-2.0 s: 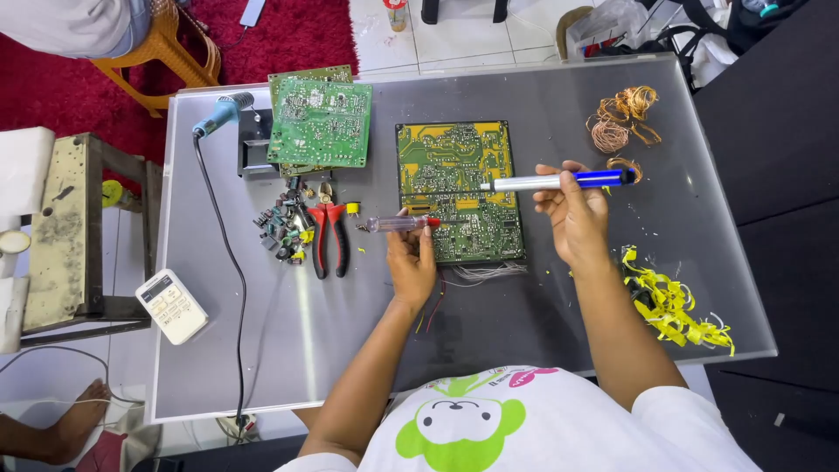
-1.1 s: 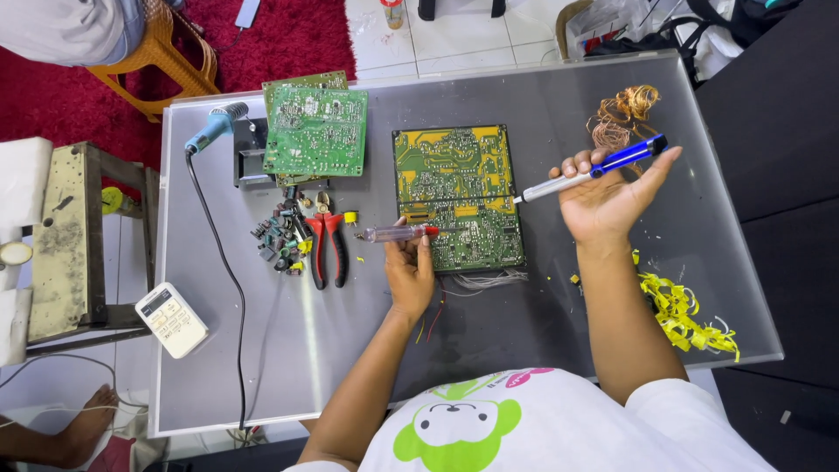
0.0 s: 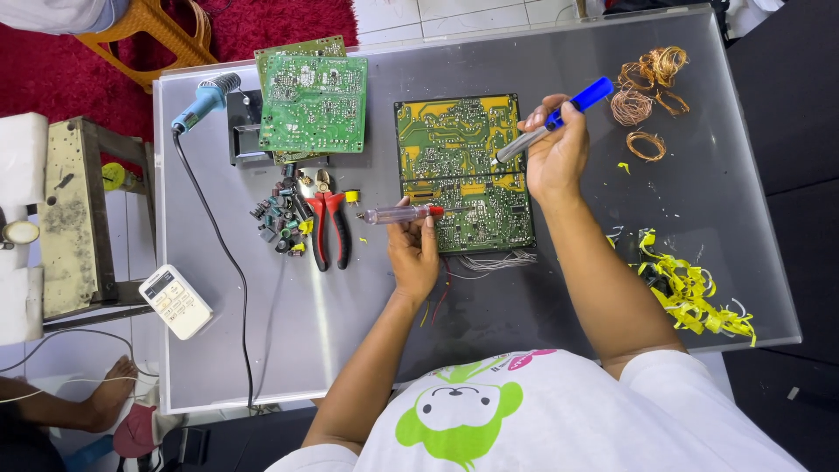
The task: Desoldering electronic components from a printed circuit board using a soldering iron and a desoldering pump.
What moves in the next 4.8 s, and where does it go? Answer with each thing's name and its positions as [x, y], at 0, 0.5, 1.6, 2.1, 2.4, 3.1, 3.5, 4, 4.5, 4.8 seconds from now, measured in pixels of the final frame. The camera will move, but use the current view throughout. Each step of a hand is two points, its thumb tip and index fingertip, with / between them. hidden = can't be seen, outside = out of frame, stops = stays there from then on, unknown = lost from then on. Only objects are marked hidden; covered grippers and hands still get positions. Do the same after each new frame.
blue and silver desoldering pump: [549, 123] [535, 124] [555, 136] [585, 137] [578, 129] [542, 108] [535, 105] [542, 113] [565, 142] [552, 136]
screwdriver with clear purple and red handle: [421, 212] [420, 213] [421, 214] [421, 214] [420, 214] [419, 214] [422, 214] [419, 214] [402, 189] [399, 186]
left hand: [427, 221]/[407, 200] [427, 222]/[408, 200] [428, 223]/[409, 201] [426, 222]/[407, 202] [427, 223]/[406, 201] [427, 223]/[408, 201] [427, 223]/[408, 201] [426, 222]/[407, 202] [403, 193]/[392, 183] [401, 191]/[388, 182]
right hand: [566, 103]/[549, 100] [541, 108]/[526, 105] [564, 119]/[562, 114] [662, 111]/[590, 121] [603, 104]/[582, 104] [552, 92]/[542, 89] [535, 91]/[522, 89] [538, 97]/[538, 88] [632, 116]/[573, 124] [604, 101]/[553, 116]

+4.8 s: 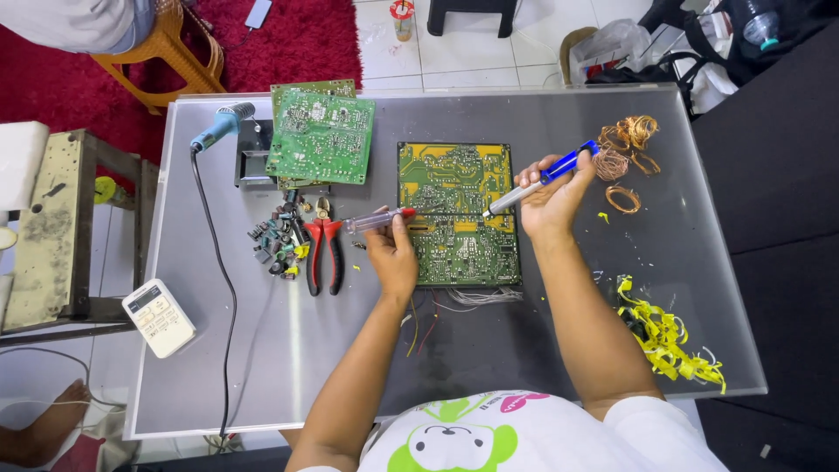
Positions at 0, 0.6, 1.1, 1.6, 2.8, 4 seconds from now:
blue and silver desoldering pump: [540, 180] [533, 159] [512, 160] [495, 166] [509, 165] [498, 172]
right hand: [587, 152]/[542, 163] [545, 141]/[534, 140] [522, 141]/[510, 142] [485, 161]/[488, 148] [516, 145]/[508, 147] [496, 157]/[496, 149]

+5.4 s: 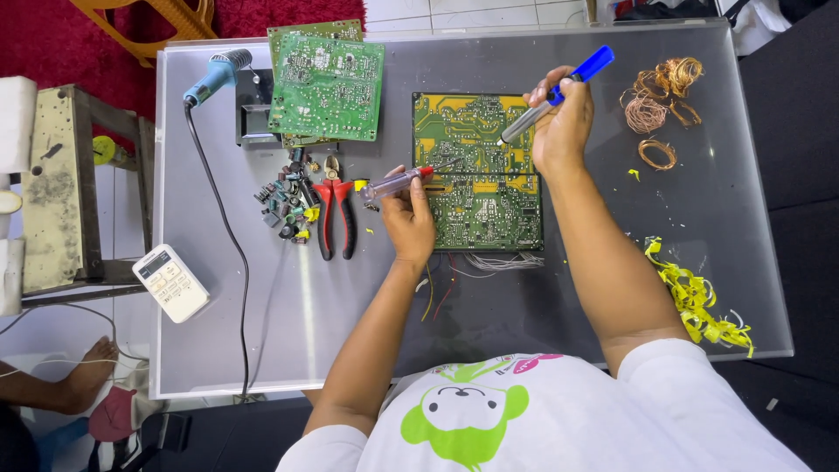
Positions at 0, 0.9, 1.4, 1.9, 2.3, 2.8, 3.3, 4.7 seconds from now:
blue and silver desoldering pump: [552, 98] [539, 105] [592, 116] [588, 101] [553, 100] [539, 99] [560, 111] [545, 101]
right hand: [562, 83]/[553, 80] [531, 98]/[532, 85] [666, 93]/[603, 97] [612, 77]/[596, 78] [559, 85]/[550, 80] [544, 83]/[533, 81] [565, 95]/[570, 85] [553, 89]/[543, 80]

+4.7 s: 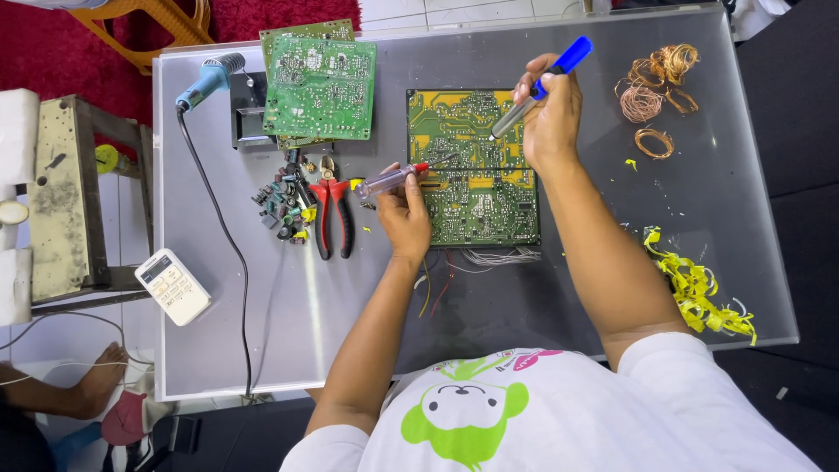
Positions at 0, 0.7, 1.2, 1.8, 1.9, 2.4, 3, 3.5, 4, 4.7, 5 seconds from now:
blue and silver desoldering pump: [536, 90] [525, 90] [530, 91] [574, 104] [569, 105] [551, 92] [532, 89] [519, 98] [572, 122] [557, 101] [549, 97]
right hand: [543, 79]/[533, 70] [530, 79]/[517, 71] [519, 83]/[523, 66] [646, 74]/[579, 88] [635, 66]/[574, 92] [561, 75]/[554, 63] [540, 75]/[530, 65] [504, 92]/[506, 80] [594, 98]/[588, 93] [584, 65]/[559, 63] [554, 77]/[550, 61]

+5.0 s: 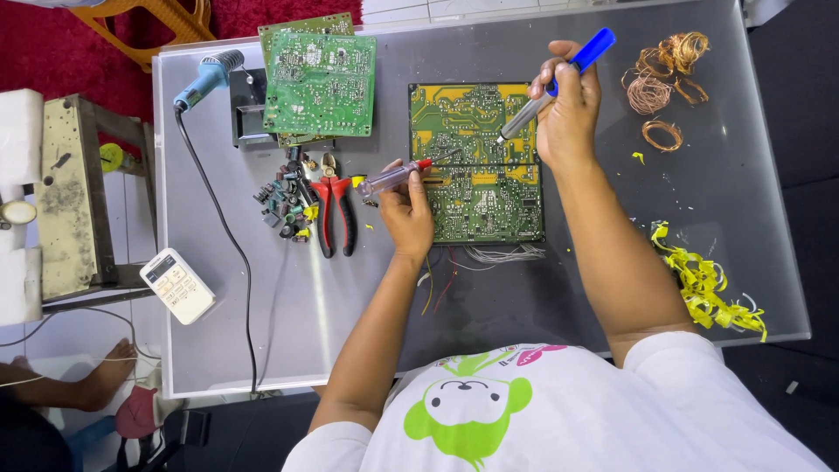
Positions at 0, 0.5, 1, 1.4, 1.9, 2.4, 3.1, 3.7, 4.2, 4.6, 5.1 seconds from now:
blue and silver desoldering pump: [552, 88] [532, 84] [523, 85] [553, 99] [589, 115] [588, 90] [531, 85] [519, 86] [557, 117] [610, 137] [609, 125]
right hand: [557, 68]/[553, 50] [538, 64]/[527, 59] [506, 77]/[512, 60] [553, 84]/[557, 81] [677, 87]/[602, 91] [621, 58]/[594, 65] [536, 68]/[526, 62] [504, 76]/[505, 67] [567, 100]/[564, 98] [702, 114]/[626, 118] [637, 100]/[627, 98]

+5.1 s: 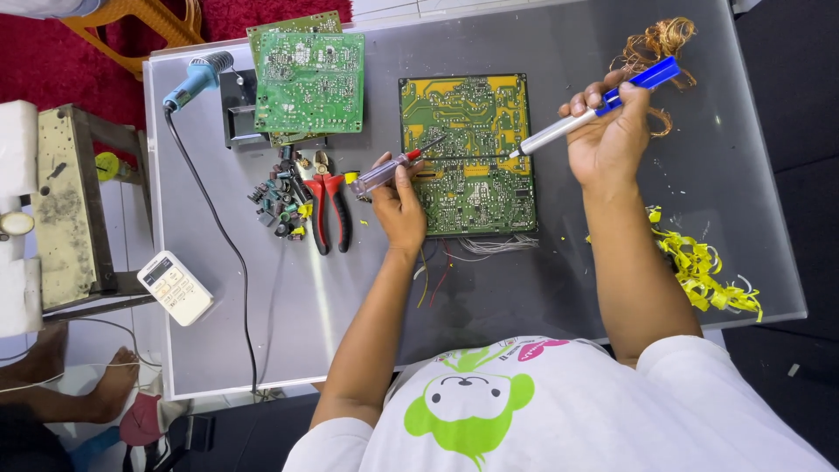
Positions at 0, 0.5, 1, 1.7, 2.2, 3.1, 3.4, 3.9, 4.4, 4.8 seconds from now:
blue and silver desoldering pump: [595, 110] [533, 103] [506, 103] [493, 107] [524, 116] [546, 101] [526, 101] [508, 99] [499, 100] [518, 101]
right hand: [622, 84]/[612, 82] [543, 84]/[532, 82] [514, 85]/[501, 85] [482, 102]/[479, 93] [519, 104]/[524, 91] [566, 71]/[553, 69] [527, 81]/[523, 71] [510, 80]/[502, 77] [489, 84]/[484, 79] [517, 83]/[520, 69]

